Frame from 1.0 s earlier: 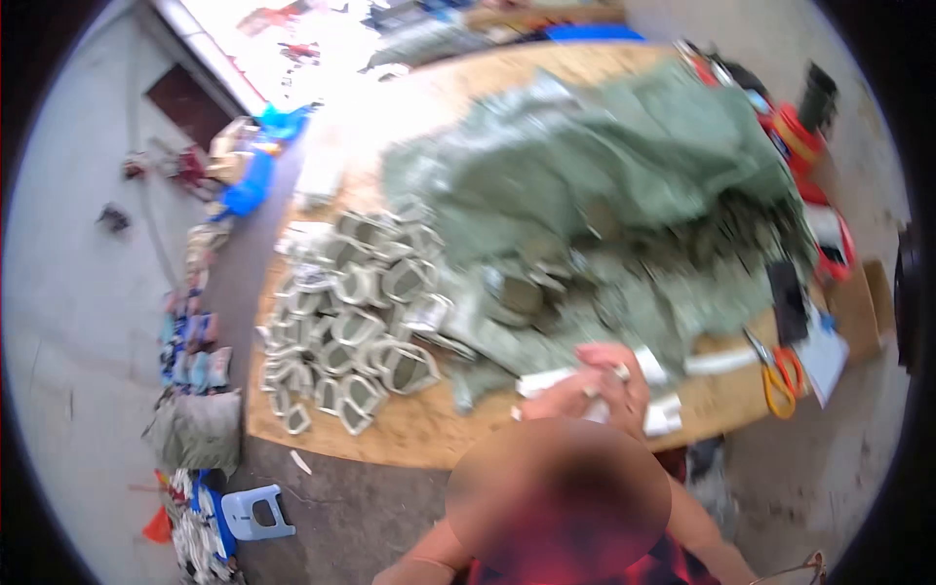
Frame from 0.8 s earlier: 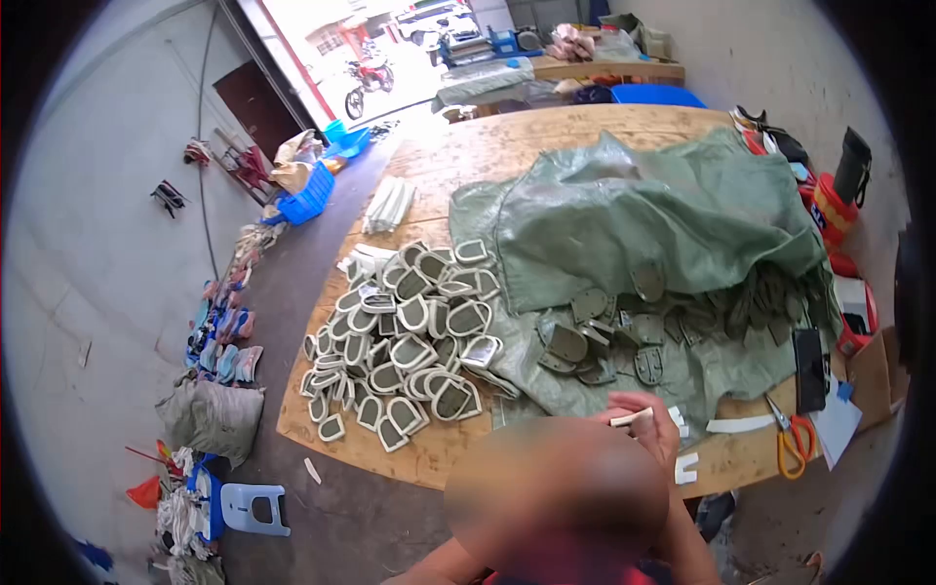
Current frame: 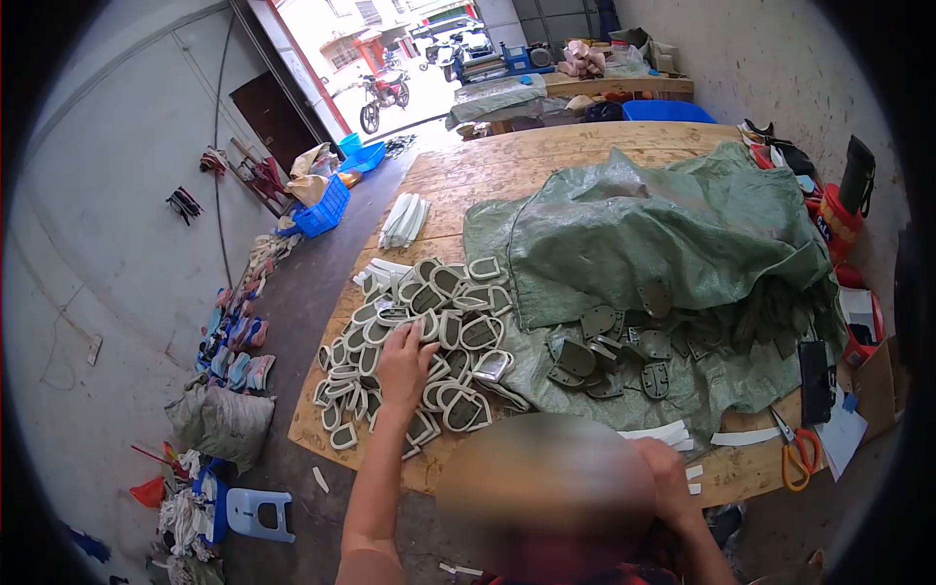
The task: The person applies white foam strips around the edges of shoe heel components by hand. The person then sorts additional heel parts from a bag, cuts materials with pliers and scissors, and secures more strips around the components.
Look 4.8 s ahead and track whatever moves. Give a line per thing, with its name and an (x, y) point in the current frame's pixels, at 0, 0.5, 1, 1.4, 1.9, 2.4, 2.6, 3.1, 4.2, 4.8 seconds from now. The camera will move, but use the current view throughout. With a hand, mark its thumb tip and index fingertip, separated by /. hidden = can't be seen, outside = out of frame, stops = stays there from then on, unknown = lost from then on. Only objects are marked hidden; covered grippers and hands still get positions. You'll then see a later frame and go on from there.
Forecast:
white foam strip: hidden hidden hidden hidden (612, 440) (686, 374) (635, 385) (707, 372) (745, 436) (688, 445)
olive plastic heel piece: (655, 380) (655, 380) (655, 380) (655, 380) (655, 380) (655, 380) (655, 380) (655, 380) (660, 373) (641, 438)
left hand: (430, 340)/(417, 322) (456, 362)/(435, 341) (500, 412)/(490, 384) (541, 451)/(544, 426) (558, 465)/(558, 442) (623, 400)/(627, 383) (615, 402)/(630, 393) (564, 537)/(590, 552) (667, 393)/(651, 364) (642, 446)/(646, 431)
right hand: (627, 458)/(627, 445) (621, 473)/(621, 461) (628, 466)/(629, 455) (633, 461)/(633, 448) (600, 440)/(600, 434) (697, 376)/(696, 368) (643, 389)/(651, 384) (708, 368)/(702, 365) (754, 425)/(748, 424) (692, 436)/(686, 436)

